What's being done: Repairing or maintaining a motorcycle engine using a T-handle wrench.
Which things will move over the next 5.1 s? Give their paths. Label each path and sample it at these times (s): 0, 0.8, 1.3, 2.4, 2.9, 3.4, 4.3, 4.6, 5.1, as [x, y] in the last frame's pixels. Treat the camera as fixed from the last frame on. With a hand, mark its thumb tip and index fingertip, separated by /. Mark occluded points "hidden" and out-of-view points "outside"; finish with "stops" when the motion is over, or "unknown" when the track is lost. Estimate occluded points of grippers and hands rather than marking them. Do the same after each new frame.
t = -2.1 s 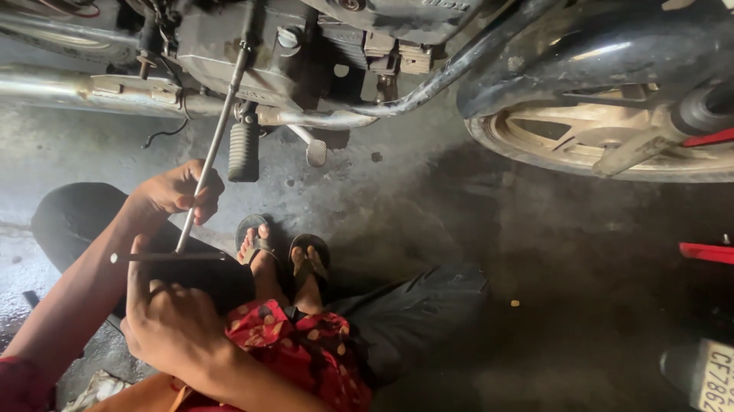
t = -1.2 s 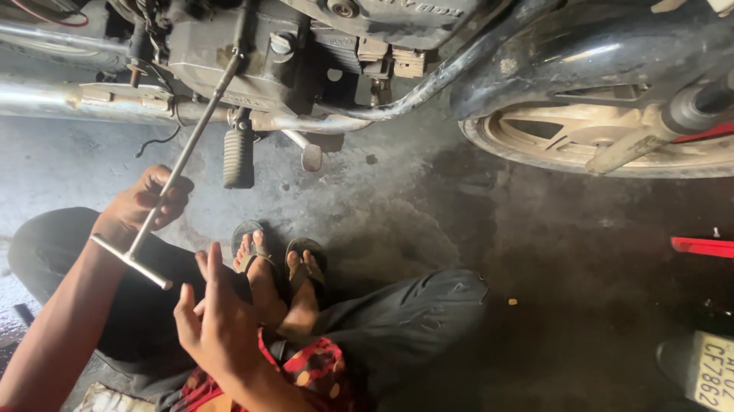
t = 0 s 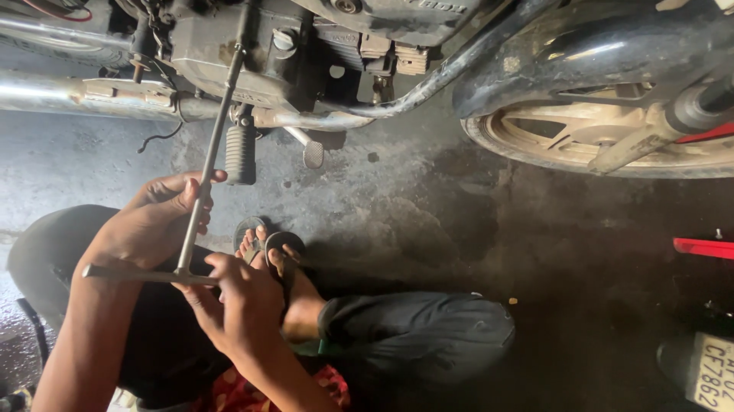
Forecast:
left hand: [192, 190]/[218, 180] [206, 201]/[222, 213] [179, 194]/[209, 196] [196, 204]/[226, 164] [190, 191]/[219, 161] [177, 186]/[217, 162] [191, 183]/[218, 151] [198, 186]/[223, 155] [204, 199]/[229, 178]
right hand: [177, 282]/[207, 266] [140, 297]/[160, 256] [170, 327]/[223, 278] [180, 310]/[221, 262] [134, 317]/[157, 249] [160, 314]/[142, 286] [143, 294]/[149, 270] [167, 283]/[186, 257] [173, 280]/[189, 262]

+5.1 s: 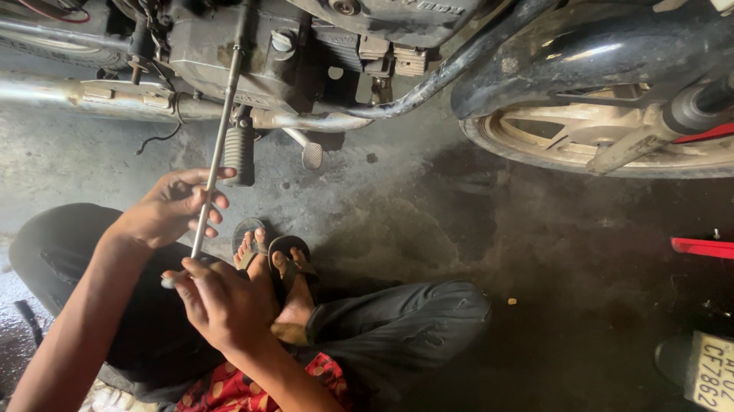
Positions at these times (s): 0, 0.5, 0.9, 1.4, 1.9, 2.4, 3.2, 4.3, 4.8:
metal T-handle wrench: [214, 167] [200, 167] [214, 167] [215, 167] [209, 167] [208, 168] [196, 168] [186, 168] [197, 167]
left hand: [203, 199]/[228, 177] [180, 203]/[220, 174] [200, 197]/[232, 169] [198, 194]/[227, 179] [184, 183]/[223, 172] [186, 181]/[226, 169] [166, 177]/[218, 160] [147, 164]/[209, 151] [163, 164]/[219, 153]
right hand: [171, 279]/[187, 262] [193, 290]/[215, 264] [148, 306]/[168, 257] [182, 313]/[213, 263] [155, 307]/[171, 252] [132, 329]/[147, 262] [132, 305]/[153, 255] [113, 314]/[171, 251] [143, 273]/[141, 257]

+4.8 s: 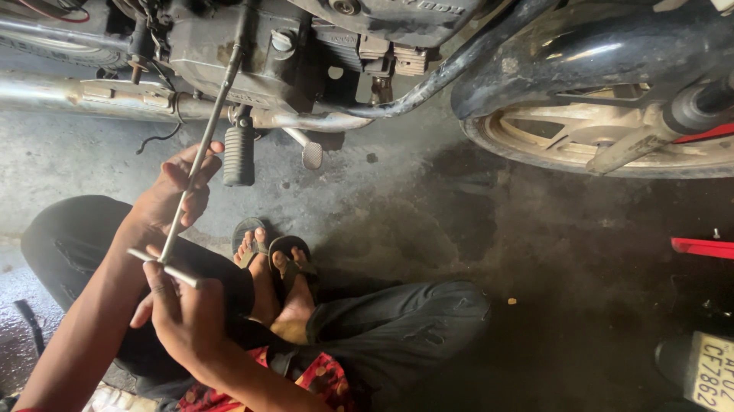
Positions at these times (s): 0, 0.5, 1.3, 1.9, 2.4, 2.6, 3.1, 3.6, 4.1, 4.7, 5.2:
metal T-handle wrench: [197, 165] [207, 167] [217, 166] [227, 167] [244, 166] stops
left hand: [164, 163]/[220, 152] [186, 224]/[237, 186] [205, 242]/[246, 189] [216, 229]/[260, 200] [238, 244]/[276, 204] [247, 251]/[277, 205] [254, 249]/[279, 225] [253, 245]/[284, 231] [252, 239]/[287, 234] [249, 237]/[286, 242] [247, 237]/[284, 244]
right hand: [143, 271]/[141, 255] [191, 258]/[142, 258] [164, 260]/[187, 232] [178, 266]/[280, 206] [283, 244]/[265, 208] [285, 238]/[253, 227] [278, 249]/[346, 230] [285, 250]/[284, 244] [280, 257]/[284, 257] [274, 262]/[284, 254] [266, 265]/[278, 255]

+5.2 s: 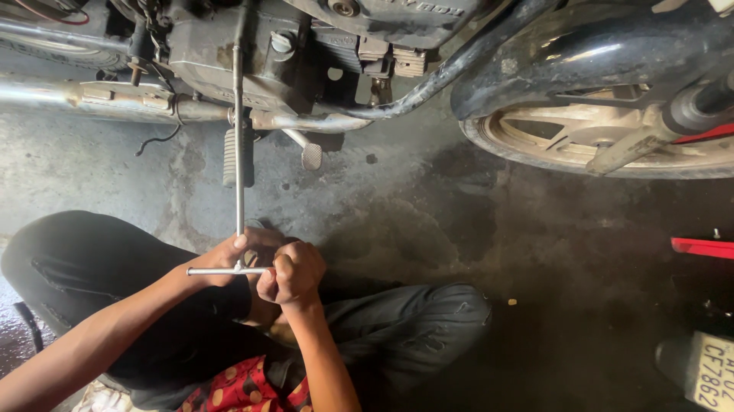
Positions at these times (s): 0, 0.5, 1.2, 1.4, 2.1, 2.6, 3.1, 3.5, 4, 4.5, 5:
left hand: [246, 239]/[283, 245] [243, 240]/[282, 253] [243, 238]/[283, 233] [196, 215]/[265, 245] [216, 404]/[224, 377] [242, 394]/[232, 382] [246, 397]/[238, 385] [197, 402]/[214, 375] [208, 181]/[210, 174] [233, 212]/[246, 205] [243, 208]/[250, 203]
right hand: [264, 267]/[277, 257] [264, 268]/[277, 258] [263, 267]/[276, 254] [264, 266]/[276, 253] [263, 264]/[275, 250] [261, 265]/[274, 250] [255, 268]/[269, 252] [253, 271]/[264, 260] [261, 266]/[269, 257] [249, 259]/[261, 255] [213, 278]/[234, 251]

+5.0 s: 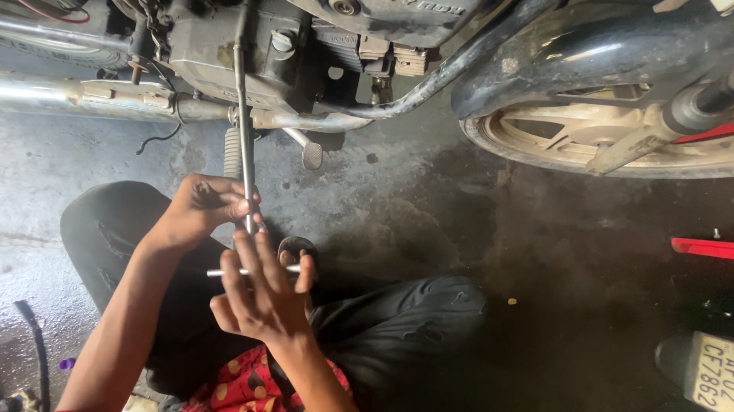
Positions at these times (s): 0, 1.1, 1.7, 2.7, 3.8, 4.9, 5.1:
metal T-handle wrench: [247, 167] [241, 167] [239, 167] [231, 169] [228, 168] [239, 168] [239, 168]
left hand: [247, 207]/[254, 202] [246, 202]/[250, 207] [243, 195]/[251, 204] [233, 183]/[251, 190] [216, 203]/[246, 194] [241, 203]/[252, 203] [240, 201]/[251, 204]
right hand: [219, 276]/[240, 250] [171, 269]/[262, 230] [160, 266]/[253, 216] [193, 239]/[229, 209] [213, 241]/[227, 226] [263, 210]/[207, 235] [269, 210]/[236, 241]

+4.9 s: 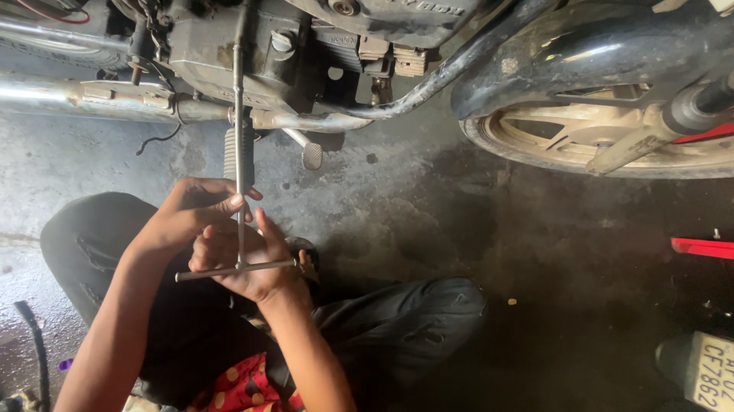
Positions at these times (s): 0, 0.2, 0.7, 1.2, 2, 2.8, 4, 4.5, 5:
metal T-handle wrench: [240, 167] [239, 167] [235, 168] [234, 168] [230, 168] [233, 168] [215, 168] [202, 153] [191, 172]
left hand: [242, 203]/[252, 202] [241, 200]/[252, 203] [233, 199]/[246, 202] [233, 196]/[247, 195] [228, 193]/[247, 184] [232, 189]/[250, 176] [164, 147]/[244, 151] [156, 139]/[242, 140] [174, 139]/[217, 159]
right hand: [264, 210]/[207, 234] [269, 210]/[237, 240] [235, 210]/[221, 234] [226, 275]/[238, 268] [181, 296]/[198, 256] [201, 302]/[224, 255] [183, 318]/[176, 274] [202, 301]/[217, 265] [214, 295]/[240, 276]

